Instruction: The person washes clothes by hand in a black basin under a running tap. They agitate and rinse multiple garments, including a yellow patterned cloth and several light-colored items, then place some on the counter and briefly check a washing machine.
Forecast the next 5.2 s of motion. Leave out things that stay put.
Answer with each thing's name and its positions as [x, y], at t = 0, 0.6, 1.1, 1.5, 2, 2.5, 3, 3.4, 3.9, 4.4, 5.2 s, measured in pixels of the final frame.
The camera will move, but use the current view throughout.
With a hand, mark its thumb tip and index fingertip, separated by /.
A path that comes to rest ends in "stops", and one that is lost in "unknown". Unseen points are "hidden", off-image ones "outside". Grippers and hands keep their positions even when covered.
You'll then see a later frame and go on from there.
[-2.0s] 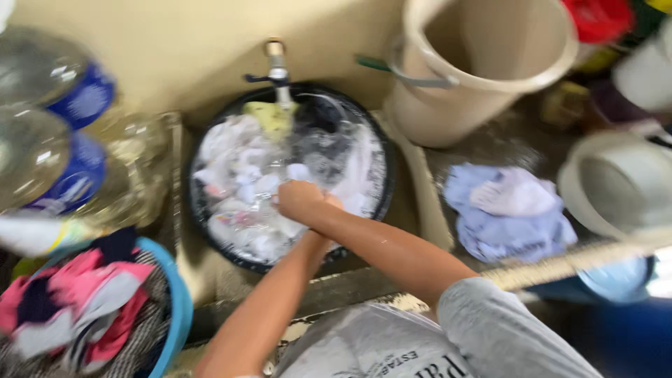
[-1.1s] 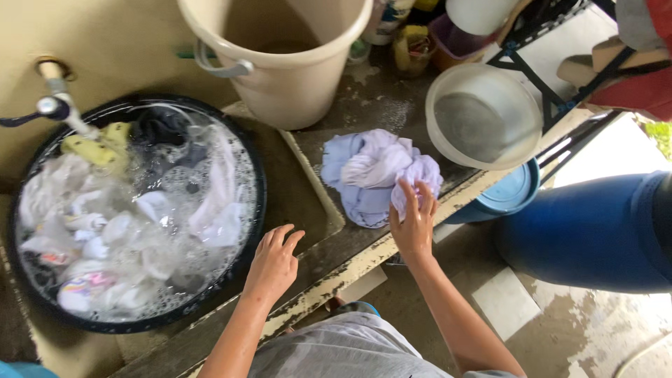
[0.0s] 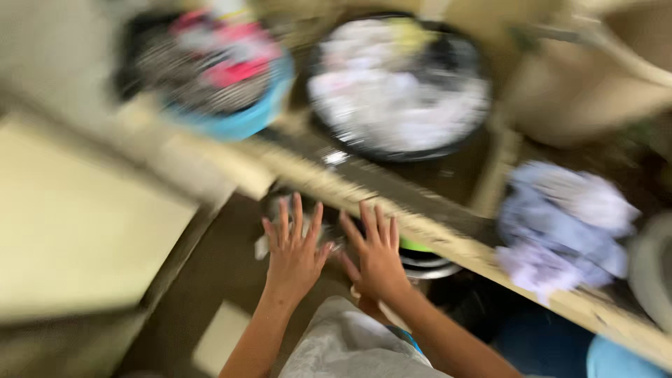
left hand: [332, 243]/[319, 203] outside outside outside outside outside outside outside outside outside outside
right hand: [342, 257]/[344, 215] outside outside outside outside outside outside outside outside outside outside

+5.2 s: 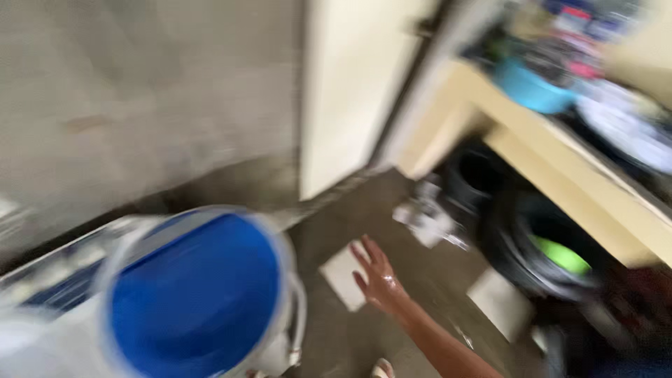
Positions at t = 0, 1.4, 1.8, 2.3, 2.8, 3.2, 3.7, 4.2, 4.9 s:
white garment: hidden outside outside outside outside outside [621, 164] [652, 145] [657, 143]
left hand: [187, 350]/[161, 343] [649, 167]/[658, 149] [651, 141]/[657, 124] [669, 135]/outside outside [667, 108]/outside [602, 156]/[598, 158] [641, 152]/[643, 145] [641, 129]/[648, 129]
right hand: [354, 274]/[350, 245] [663, 205]/outside [656, 179]/outside outside/[670, 154] outside outside [600, 174]/[600, 174] [665, 139]/[661, 137] [668, 152]/[667, 152]

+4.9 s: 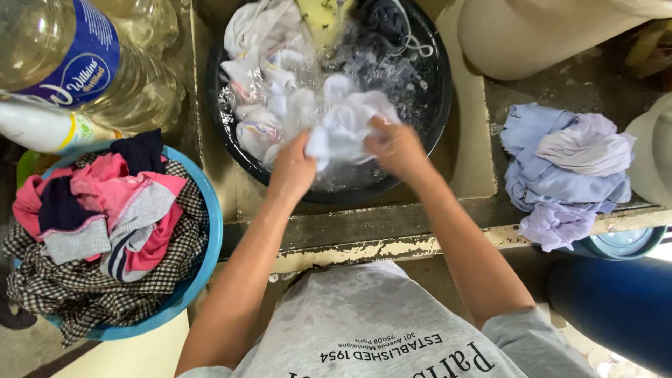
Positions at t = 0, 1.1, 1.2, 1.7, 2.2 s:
white garment: [346, 126] [371, 106] [366, 110] [320, 124] [351, 137]
black wash basin: [328, 92] [328, 92] [328, 92] [328, 92] [330, 116]
left hand: [311, 152]/[316, 132] [322, 107]/[321, 95] [313, 105]/[310, 91] [282, 141]/[249, 122] [255, 167]/[233, 160]
right hand: [370, 144]/[368, 130] [449, 78]/[457, 78] [441, 88]/[441, 92] [366, 126]/[378, 94] [420, 149]/[419, 155]

